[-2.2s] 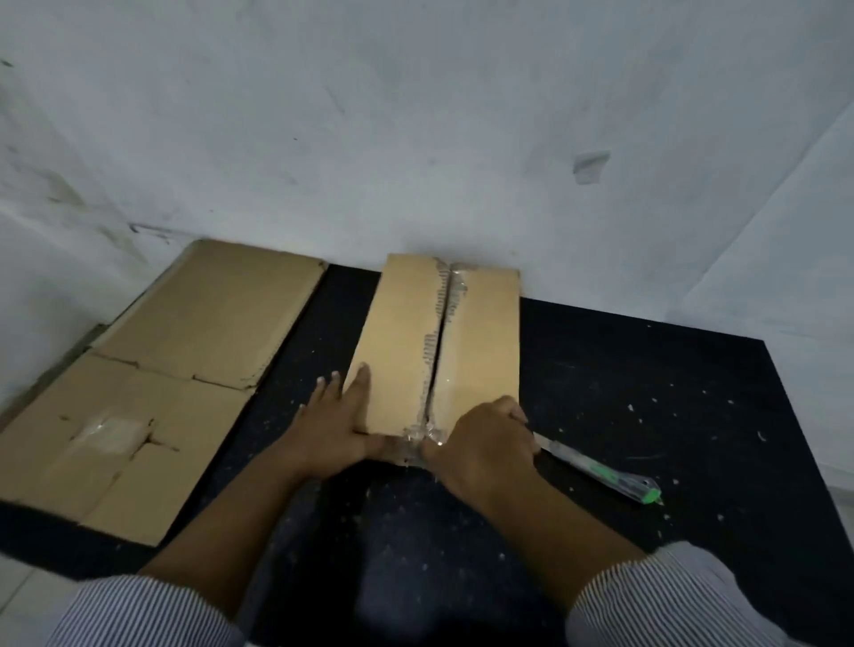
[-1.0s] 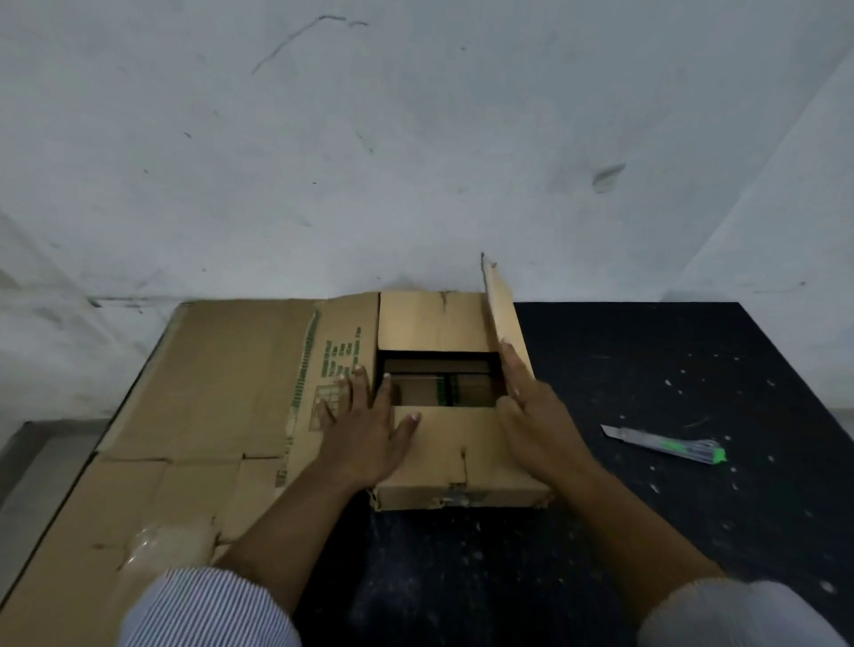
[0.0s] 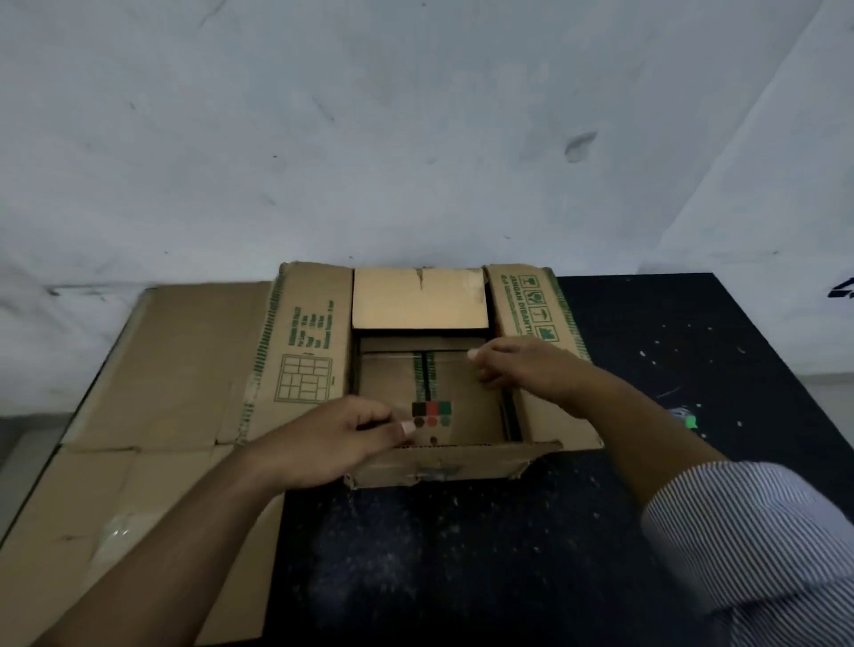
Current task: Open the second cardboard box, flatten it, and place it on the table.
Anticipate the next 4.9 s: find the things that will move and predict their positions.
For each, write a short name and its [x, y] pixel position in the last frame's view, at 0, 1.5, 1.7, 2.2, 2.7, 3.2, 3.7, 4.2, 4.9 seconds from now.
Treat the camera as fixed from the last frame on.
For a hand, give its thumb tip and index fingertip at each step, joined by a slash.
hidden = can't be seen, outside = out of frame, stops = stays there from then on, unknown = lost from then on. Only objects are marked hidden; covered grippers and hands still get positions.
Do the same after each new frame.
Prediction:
cardboard box with green print inside: [427, 380] [423, 385] [425, 376] [423, 377] [416, 399] [425, 424] [426, 422] [495, 395] [462, 411]
left hand: [415, 425]/[412, 450] [417, 501]/[381, 445] [421, 481]/[396, 418] [414, 488]/[385, 428] [411, 510]/[369, 478] [430, 533]/[382, 477] [429, 522]/[394, 468] [482, 455]/[422, 383] [509, 323]/[461, 284]
right hand: [466, 352]/[466, 368] [459, 291]/[447, 276] [449, 262]/[445, 238] [445, 294]/[435, 252] [448, 309]/[440, 274] [456, 325]/[448, 299] [569, 439]/[573, 445] [629, 311]/[631, 309] [518, 320]/[472, 331]

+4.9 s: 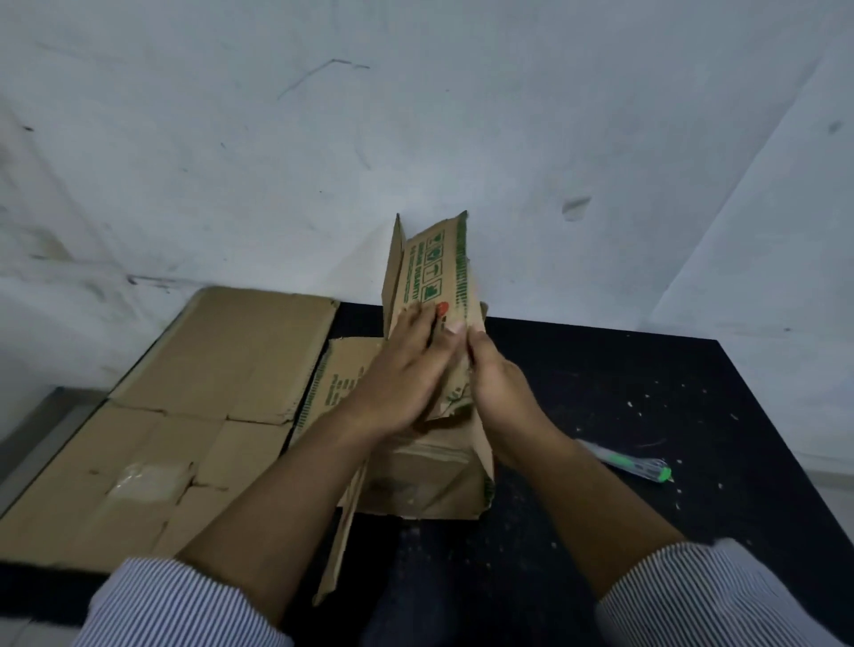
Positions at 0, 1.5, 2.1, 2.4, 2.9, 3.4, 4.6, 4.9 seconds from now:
cardboard box with green print inside: [420, 394] [406, 367] [417, 369] [424, 383] [415, 393] [427, 444] stops
left hand: [455, 317]/[439, 294] [414, 287]/[420, 285] [411, 288]/[396, 300] [389, 296]/[394, 315] [354, 371]/[339, 337] [414, 478]/[404, 424] [382, 447]/[366, 425] [377, 441]/[363, 416]
right hand: [477, 326]/[443, 334] [414, 322]/[427, 294] [457, 398]/[471, 386] [487, 420]/[490, 405] [487, 413]/[491, 397] [480, 455]/[496, 441] [454, 437]/[475, 406] [456, 529]/[489, 490]

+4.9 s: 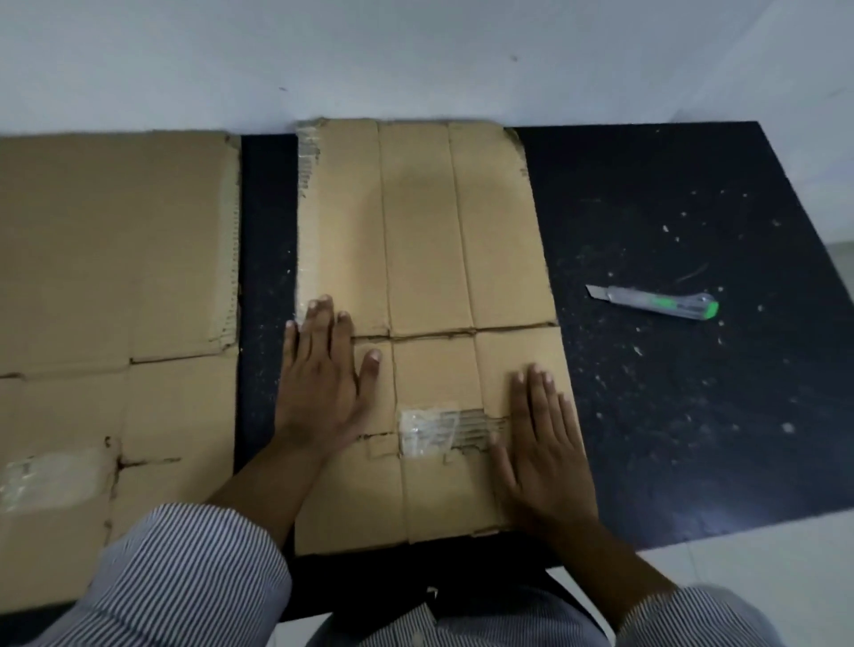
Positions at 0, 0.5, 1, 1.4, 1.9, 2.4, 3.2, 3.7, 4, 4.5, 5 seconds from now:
cardboard box with green print inside: [431, 332] [433, 332] [431, 335] [429, 331] [432, 333] [429, 316] [431, 315] [429, 316] [434, 328] [438, 340] [439, 349]
left hand: [370, 348]/[337, 314] [373, 444]/[329, 385] [387, 380]/[334, 320] [386, 350]/[327, 295] [404, 246]/[348, 203] [399, 196]/[339, 143] [401, 197]/[339, 145] [389, 170]/[329, 127] [393, 179]/[330, 140] [412, 183]/[358, 140] [389, 190]/[352, 146]
right hand: [497, 433]/[525, 377] [494, 413]/[531, 362] [441, 365]/[445, 311] [471, 286]/[502, 247] [472, 276]/[508, 230] [466, 167]/[505, 138] [454, 155]/[499, 126] [449, 158]/[470, 121] [453, 170]/[472, 133] [420, 171]/[438, 132] [476, 179]/[505, 147]

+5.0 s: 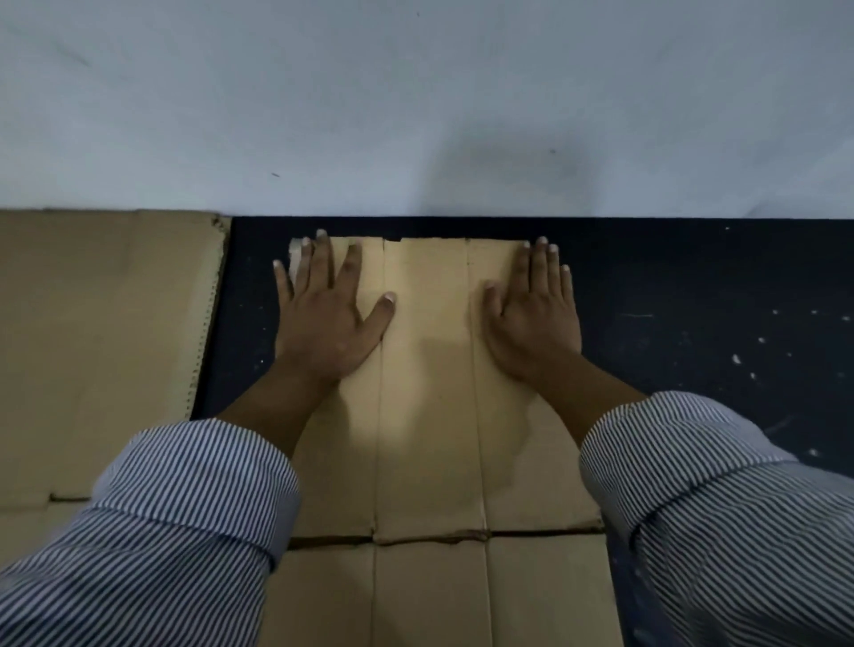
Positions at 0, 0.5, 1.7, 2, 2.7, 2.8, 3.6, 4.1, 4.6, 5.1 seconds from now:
cardboard box with green print inside: [430, 500] [425, 568] outside outside outside outside outside outside outside outside
left hand: [387, 296]/[349, 240] [316, 412]/[265, 388] outside outside outside outside outside outside outside outside
right hand: [495, 285]/[534, 246] [532, 431]/[589, 400] [477, 444]/[465, 479] [157, 480]/[178, 479] [121, 572]/[120, 502] [115, 547]/[114, 489] [105, 619]/[117, 540] [122, 638]/[138, 546] [132, 580]/[122, 577] [132, 583]/[114, 606]

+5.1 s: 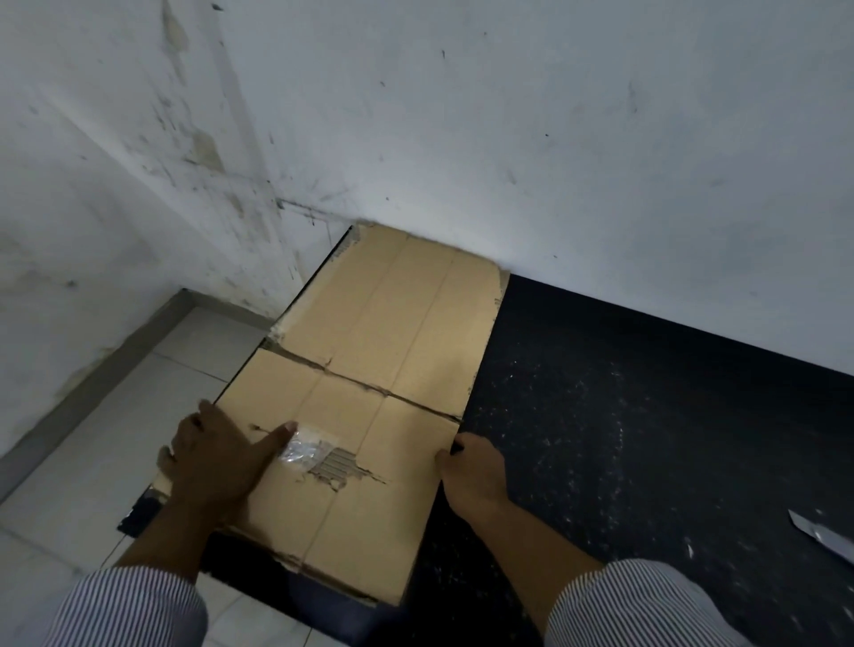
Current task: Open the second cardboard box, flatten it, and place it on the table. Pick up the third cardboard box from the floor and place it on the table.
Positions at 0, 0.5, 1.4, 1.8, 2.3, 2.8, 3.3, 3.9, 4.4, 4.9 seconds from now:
left hand: [293, 428]/[203, 400] [286, 426]/[204, 401] outside outside outside outside outside outside outside outside
right hand: [446, 453]/[436, 461] [445, 448]/[441, 462] outside outside outside outside outside outside outside outside

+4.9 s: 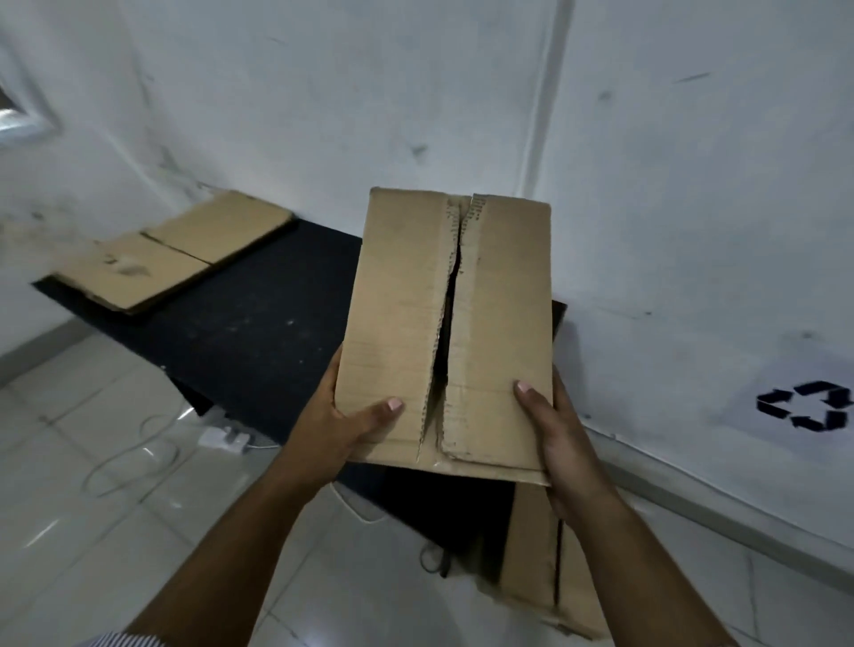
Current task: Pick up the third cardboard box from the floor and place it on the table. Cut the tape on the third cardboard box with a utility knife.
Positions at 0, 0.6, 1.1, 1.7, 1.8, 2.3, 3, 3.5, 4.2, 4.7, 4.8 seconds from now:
plain brown taped cardboard box: [450, 334] [271, 295] [263, 275] [261, 239] [265, 230] [233, 216] [251, 240] [272, 257] stops
grey and green utility knife: [385, 340] [385, 340] [385, 340] [385, 340] [385, 340] [385, 340] [385, 340] [385, 340] [377, 334] [345, 259] [314, 235]
left hand: [395, 402]/[363, 346] [216, 326]/[197, 305] [219, 305]/[220, 282] [225, 257]/[244, 251] [231, 256]/[251, 254] [214, 197]/[231, 198] [203, 219]/[217, 206] [233, 272]/[239, 247] [264, 279]/[274, 260] [261, 269]/[271, 253] [251, 248]/[271, 246]
right hand: [512, 381]/[525, 350] [304, 315]/[327, 306] [289, 291]/[314, 289] [250, 237]/[290, 234] [229, 215]/[274, 212] [239, 208]/[248, 212] [267, 259]/[284, 285] [275, 291]/[297, 281] [373, 336]/[391, 325] [344, 265]/[335, 274] [310, 240]/[303, 247]

